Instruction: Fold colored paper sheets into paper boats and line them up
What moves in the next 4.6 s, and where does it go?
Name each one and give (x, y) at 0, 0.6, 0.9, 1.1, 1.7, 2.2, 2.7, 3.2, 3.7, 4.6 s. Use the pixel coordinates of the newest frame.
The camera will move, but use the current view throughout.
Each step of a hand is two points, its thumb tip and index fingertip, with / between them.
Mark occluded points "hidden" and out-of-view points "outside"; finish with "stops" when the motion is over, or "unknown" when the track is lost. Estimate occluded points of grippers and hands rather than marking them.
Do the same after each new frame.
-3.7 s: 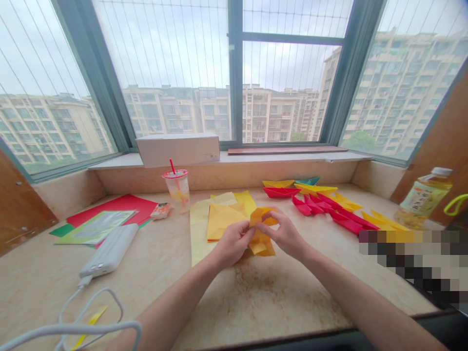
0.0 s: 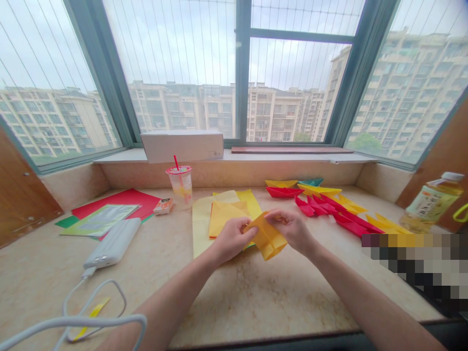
yellow folded paper boat: (265, 235) (254, 221) (254, 222) (253, 222) (262, 230) (255, 227) (256, 219) (258, 219) (254, 215) (255, 221)
left hand: (261, 229)/(258, 235) (250, 215)/(249, 215) (249, 215)/(247, 216) (250, 215)/(246, 215) (263, 232)/(263, 228) (259, 224)/(257, 233) (258, 220)/(256, 226) (259, 223)/(258, 228) (253, 215)/(256, 220) (254, 217)/(255, 226)
right hand: (268, 219)/(264, 219) (268, 227)/(258, 216) (269, 231)/(256, 217) (266, 234)/(254, 218) (267, 221)/(265, 222) (261, 222)/(261, 207) (259, 226)/(256, 225) (258, 223)/(256, 220) (260, 221)/(257, 212) (263, 215)/(258, 211)

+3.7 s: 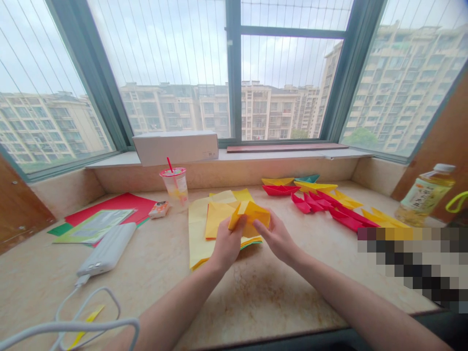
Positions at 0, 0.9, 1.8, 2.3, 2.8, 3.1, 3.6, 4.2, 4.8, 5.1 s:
yellow folded paper boat: (249, 215) (250, 222) (253, 229) (253, 225) (254, 223) (250, 222) (251, 217) (255, 226) (252, 221) (255, 226)
left hand: (248, 216)/(252, 220) (249, 218)/(251, 227) (249, 218)/(246, 222) (246, 217)/(247, 211) (243, 217)/(245, 206) (240, 214)/(243, 207) (247, 215)/(248, 213) (253, 224)/(251, 218) (255, 222)/(251, 220) (258, 231)/(258, 222)
right hand: (255, 222)/(252, 213) (258, 215)/(254, 211) (253, 231)/(258, 239) (259, 217)/(251, 221) (264, 217)/(259, 207) (261, 221)/(253, 213) (263, 218)/(258, 208) (264, 219)/(260, 209) (260, 224)/(256, 211) (257, 229)/(253, 221)

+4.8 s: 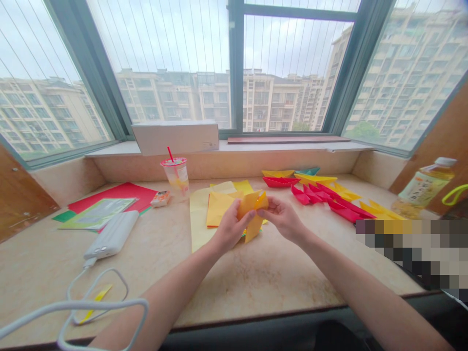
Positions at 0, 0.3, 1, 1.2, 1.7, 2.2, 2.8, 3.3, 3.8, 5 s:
yellow folded paper boat: (252, 210) (254, 214) (255, 217) (262, 205) (254, 211) (252, 216) (250, 216) (249, 212) (249, 216) (246, 217)
left hand: (255, 210)/(251, 209) (258, 218)/(257, 211) (257, 237)/(255, 249) (255, 218)/(256, 224) (240, 218)/(243, 220) (241, 219)/(238, 224) (238, 216)/(234, 227) (240, 211)/(237, 218) (247, 213)/(245, 234) (249, 226)/(252, 220)
right hand: (260, 212)/(255, 200) (256, 217)/(252, 210) (254, 220)/(250, 204) (260, 207)/(261, 208) (259, 213)/(260, 213) (262, 212)/(262, 219) (261, 215)/(262, 221) (262, 210)/(262, 215) (257, 216)/(257, 221) (259, 218)/(254, 218)

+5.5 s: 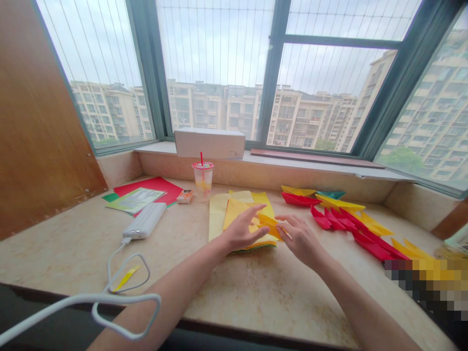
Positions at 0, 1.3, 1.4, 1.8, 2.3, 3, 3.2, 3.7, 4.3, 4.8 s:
yellow folded paper boat: (268, 224) (269, 232) (269, 233) (269, 233) (304, 219) (345, 241) (345, 235) (357, 250) stops
stack of golden square papers: (238, 213) (238, 213) (238, 213) (238, 213) (238, 213) (238, 213) (238, 213) (238, 213) (257, 215) (284, 207)
left hand: (268, 230)/(266, 208) (268, 234)/(265, 235) (268, 235)/(266, 235) (267, 234)/(263, 236) (245, 211)/(252, 211) (247, 214)/(248, 215) (248, 213)/(247, 213) (253, 228)/(245, 216) (257, 221)/(251, 227) (272, 250)/(277, 227)
right hand: (279, 229)/(274, 230) (271, 235)/(263, 234) (272, 235)/(264, 234) (271, 234)/(266, 236) (315, 219)/(314, 224) (359, 238)/(354, 234) (363, 236)/(356, 232) (314, 218)/(316, 221) (275, 226)/(265, 227) (295, 218)/(288, 210)

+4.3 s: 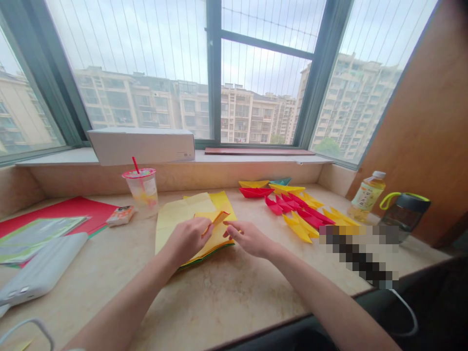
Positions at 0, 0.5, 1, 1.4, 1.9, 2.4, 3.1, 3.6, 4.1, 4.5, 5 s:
stack of golden square papers: (214, 220) (239, 206) (251, 214) (195, 271) (179, 300) stops
stack of large sheets with pale yellow top: (178, 218) (178, 218) (177, 217) (170, 211) (177, 218) (170, 221) (155, 223) (163, 226) stops
bright yellow creased sheet: (222, 204) (222, 204) (222, 204) (222, 204) (222, 204) (222, 204) (218, 187) (229, 208) (226, 217) stops
left hand: (211, 228)/(206, 237) (229, 255)/(232, 228) (195, 228)/(198, 231) (189, 216)/(189, 218) (203, 229)/(202, 233) (201, 226)/(202, 230) (198, 228)/(199, 231) (181, 206)/(202, 208) (203, 216)/(204, 207) (199, 211)/(203, 207) (205, 221)/(202, 199)
right hand: (228, 230)/(221, 232) (249, 214)/(242, 208) (261, 219)/(255, 214) (223, 246)/(218, 246) (234, 229)/(237, 217) (227, 219)/(230, 215) (231, 176)/(234, 179) (254, 200)/(255, 197) (251, 208)/(248, 203) (252, 207)/(250, 205) (251, 211)/(251, 201)

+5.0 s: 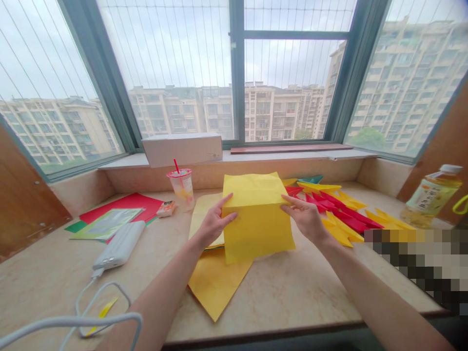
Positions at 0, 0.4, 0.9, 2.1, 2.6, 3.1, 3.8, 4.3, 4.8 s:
bright yellow creased sheet: (256, 214) (255, 205) (259, 183) (258, 226) (262, 218) (255, 214) (257, 224) (258, 227) (264, 215)
left hand: (238, 214)/(233, 194) (232, 204)/(227, 196) (236, 205)/(234, 203) (247, 213)/(254, 212) (247, 216)/(238, 195) (247, 217)/(243, 199) (249, 217)/(246, 215) (252, 217)/(255, 212) (252, 216)/(258, 219)
right hand: (282, 207)/(280, 197) (289, 205)/(289, 203) (289, 205)/(289, 202) (272, 216)/(267, 206) (278, 209)/(281, 193) (270, 219)/(268, 209) (276, 214)/(273, 212) (269, 220)/(268, 217) (279, 208)/(270, 211)

